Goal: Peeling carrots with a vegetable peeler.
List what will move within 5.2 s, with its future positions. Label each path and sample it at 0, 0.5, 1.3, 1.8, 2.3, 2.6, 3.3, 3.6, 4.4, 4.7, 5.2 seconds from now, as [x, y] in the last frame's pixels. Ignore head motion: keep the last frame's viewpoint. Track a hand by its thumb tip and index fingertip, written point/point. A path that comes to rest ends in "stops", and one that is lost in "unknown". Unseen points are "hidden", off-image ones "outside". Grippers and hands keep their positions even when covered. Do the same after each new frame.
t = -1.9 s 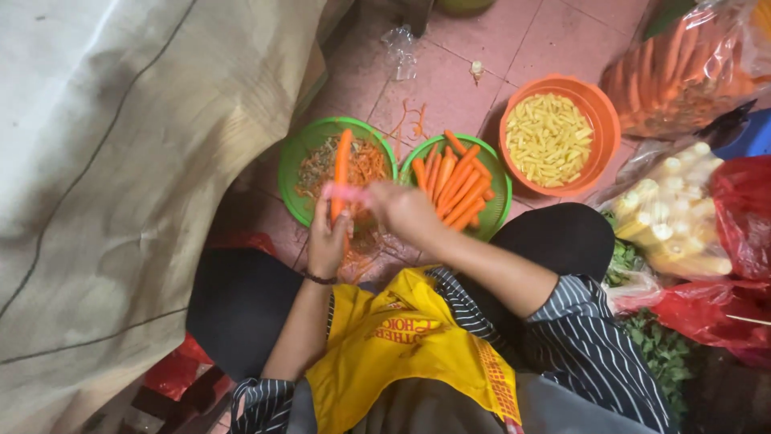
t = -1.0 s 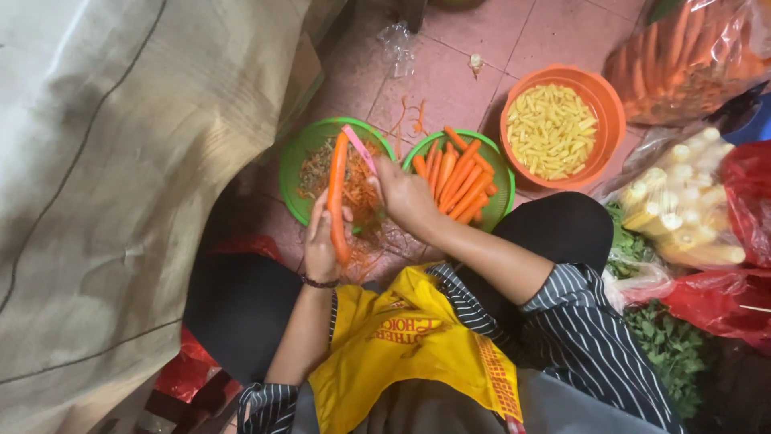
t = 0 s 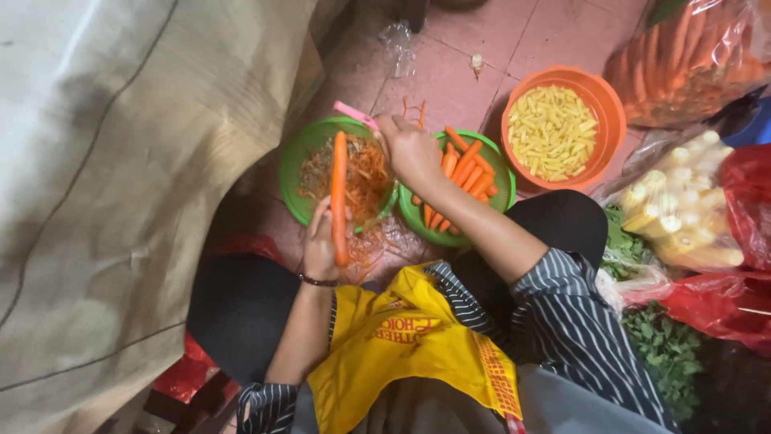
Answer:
pink vegetable peeler: [359, 117] [357, 131] [334, 204] [338, 178] [342, 158] [343, 192] [352, 131] [335, 192] [329, 164] [358, 127] [391, 109]
long curved carrot: [339, 198] [339, 196] [326, 194] [335, 200] [341, 198] [332, 194] [345, 196] [333, 200] [319, 199] [333, 202] [347, 185]
left hand: [325, 207]/[336, 192] [328, 206]/[334, 189] [323, 210]/[333, 202] [332, 213]/[337, 194] [338, 211]/[349, 196] [329, 205]/[339, 191] [351, 221]/[345, 190] [333, 216]/[338, 198] [315, 210]/[323, 187] [327, 212]/[340, 194] [312, 205]/[312, 200]
right hand: [375, 135]/[379, 128] [369, 147]/[378, 141] [348, 195]/[354, 186] [354, 185]/[357, 174] [357, 171]/[361, 159] [355, 187]/[362, 179] [367, 148]/[374, 141] [354, 196]/[360, 187] [347, 168]/[353, 159] [359, 147]/[364, 138] [375, 143]/[377, 148]

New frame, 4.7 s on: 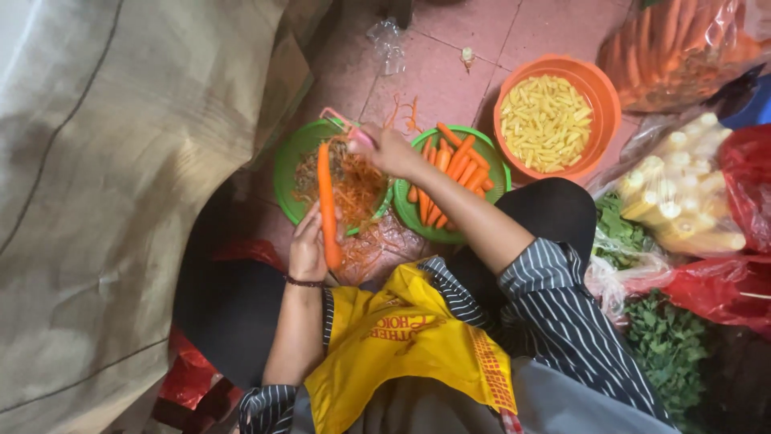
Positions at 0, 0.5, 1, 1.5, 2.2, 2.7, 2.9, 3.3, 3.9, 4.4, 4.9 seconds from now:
pink vegetable peeler: [349, 129] [381, 110] [317, 258] [327, 228] [322, 223] [324, 207] [327, 192] [338, 161] [315, 257] [336, 171] [343, 165]
long curved carrot: [326, 205] [341, 187] [320, 248] [321, 254] [319, 252] [321, 252] [317, 253] [325, 253] [310, 246] [333, 250] [325, 214]
left hand: [321, 215]/[333, 196] [307, 208]/[307, 203] [281, 202]/[294, 194] [297, 199]/[306, 189] [297, 195]/[315, 188] [297, 192]/[311, 186] [293, 194]/[311, 188] [301, 194]/[314, 187] [287, 193]/[307, 188] [326, 194]/[346, 194] [320, 203]/[326, 186]
right hand: [350, 149]/[356, 139] [366, 144]/[368, 150] [344, 267]/[337, 254] [351, 231]/[353, 224] [339, 235]/[343, 225] [338, 217]/[338, 203] [344, 201]/[353, 194] [352, 180]/[358, 179] [335, 259]/[338, 253] [338, 190]/[341, 183] [359, 172]/[363, 163]

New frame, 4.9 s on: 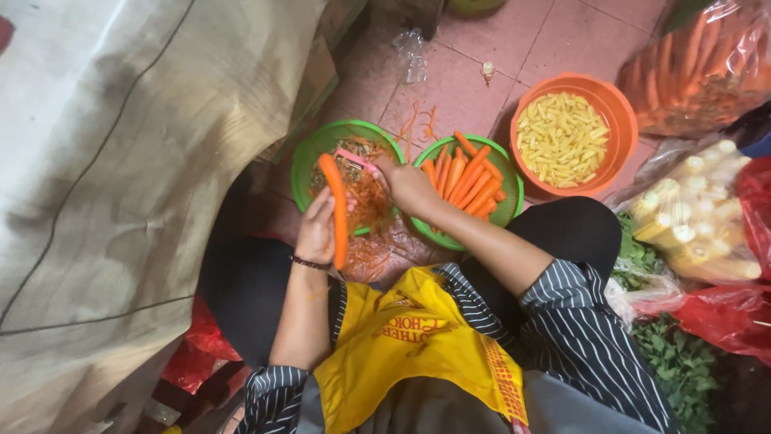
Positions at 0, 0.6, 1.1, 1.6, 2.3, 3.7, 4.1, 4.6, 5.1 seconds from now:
pink vegetable peeler: [360, 163] [356, 157] [358, 145] [359, 143] [360, 149] [348, 166] [366, 139] [349, 167] [372, 130]
long curved carrot: [340, 210] [351, 204] [355, 204] [353, 205] [341, 202] [334, 196] [332, 197] [331, 198] [353, 203]
left hand: [335, 199]/[342, 182] [341, 203]/[344, 177] [346, 207]/[345, 179] [344, 203]/[345, 178] [336, 204]/[335, 179] [327, 197]/[334, 181] [324, 196]/[328, 178] [333, 199]/[327, 176] [351, 203]/[355, 185]
right hand: [376, 170]/[380, 162] [374, 168]/[380, 163] [375, 157]/[385, 154] [372, 155]/[381, 153] [373, 160]/[382, 157] [367, 179]/[374, 177] [380, 153]/[388, 152] [367, 180]/[373, 173] [370, 150]/[366, 145]

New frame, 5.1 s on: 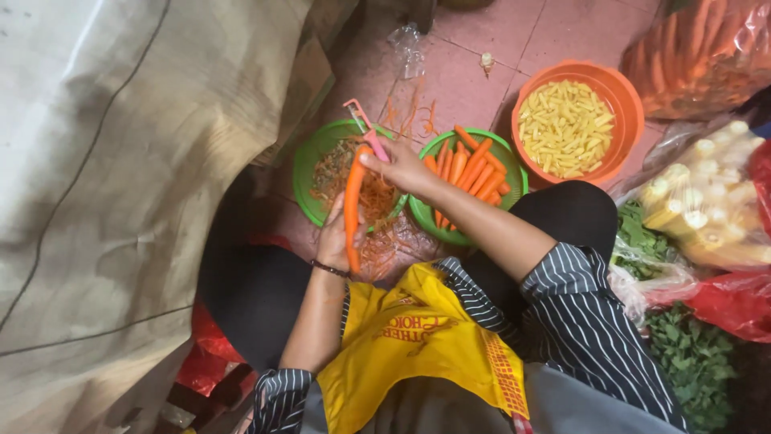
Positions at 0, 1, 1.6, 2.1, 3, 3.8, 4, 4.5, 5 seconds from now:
pink vegetable peeler: [367, 130] [339, 186] [378, 97] [375, 104] [370, 109] [366, 130] [342, 193] [347, 174] [346, 140]
long curved carrot: [352, 205] [340, 175] [344, 177] [351, 174] [346, 175] [359, 188] [330, 186] [344, 187] [348, 187]
left hand: [350, 205]/[353, 187] [342, 205]/[330, 181] [343, 215]/[336, 184] [343, 213]/[343, 184] [337, 209]/[350, 187] [358, 214]/[359, 199] [335, 207]/[339, 193] [338, 209]/[346, 197] [350, 213]/[359, 193]
right hand: [366, 151]/[362, 146] [371, 186]/[363, 174] [402, 127]/[398, 117] [396, 130]/[397, 123] [385, 127]/[388, 115] [361, 162]/[366, 140] [363, 190]/[363, 180] [365, 187]/[364, 178] [364, 161]/[358, 150]

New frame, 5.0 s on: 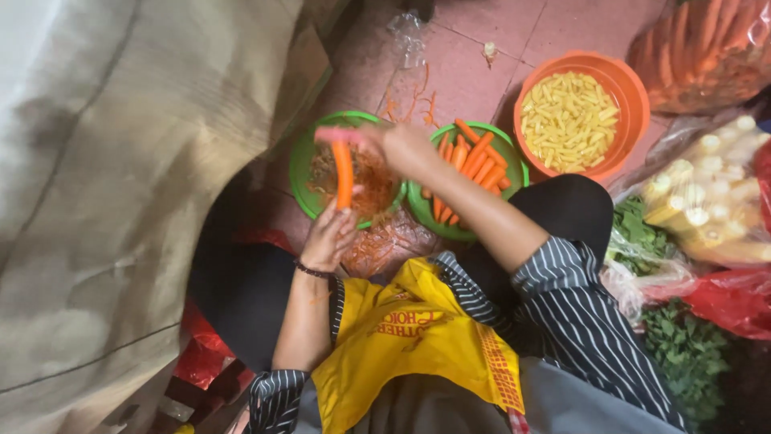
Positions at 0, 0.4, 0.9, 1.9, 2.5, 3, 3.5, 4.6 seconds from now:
pink vegetable peeler: [342, 135] [361, 122] [386, 97] [366, 132] [455, 130] [436, 161] [363, 171] [429, 154]
long curved carrot: [345, 181] [342, 185] [367, 178] [335, 182] [426, 195] [493, 205] stops
left hand: [346, 210]/[355, 189] [337, 197]/[349, 181] [356, 208]/[366, 204] [324, 195]/[347, 202] [310, 189]/[329, 175] [308, 192]/[329, 177] [291, 193]/[304, 173] [276, 183]/[295, 164]
right hand: [360, 156]/[354, 145] [368, 146]/[376, 137] [379, 121]/[377, 121] [370, 154]/[364, 135] [454, 148]/[464, 140] [426, 166]/[436, 157] [359, 186]/[358, 181] [424, 166]/[430, 155]

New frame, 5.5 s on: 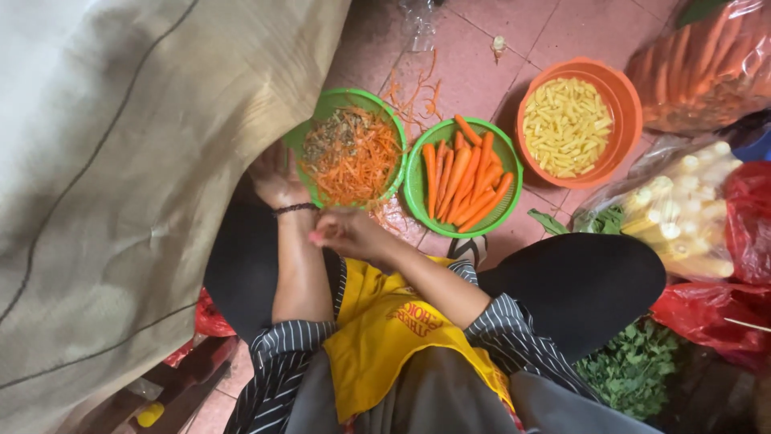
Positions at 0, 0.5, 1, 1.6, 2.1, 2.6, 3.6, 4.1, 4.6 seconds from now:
pink vegetable peeler: [318, 236] [428, 137] [404, 138] [436, 141] [391, 136] [432, 136] [372, 154] [378, 121] [381, 106]
slender carrot: hidden hidden hidden hidden hidden hidden [353, 143] [361, 165] [356, 166]
left hand: [244, 162]/[252, 142] [259, 155]/[270, 137] [259, 154]/[277, 136] [260, 153]/[283, 135] [261, 153]/[284, 135] [280, 156]/[297, 150] [362, 169]/[354, 160] [359, 181]/[361, 165] [348, 179]/[356, 164]
right hand: [314, 242]/[319, 233] [414, 145]/[425, 136] [401, 158]/[398, 153] [421, 154]/[428, 145] [394, 158]/[391, 146] [437, 150]/[438, 139] [388, 168]/[388, 155] [402, 144]/[391, 129] [403, 130]/[399, 122]

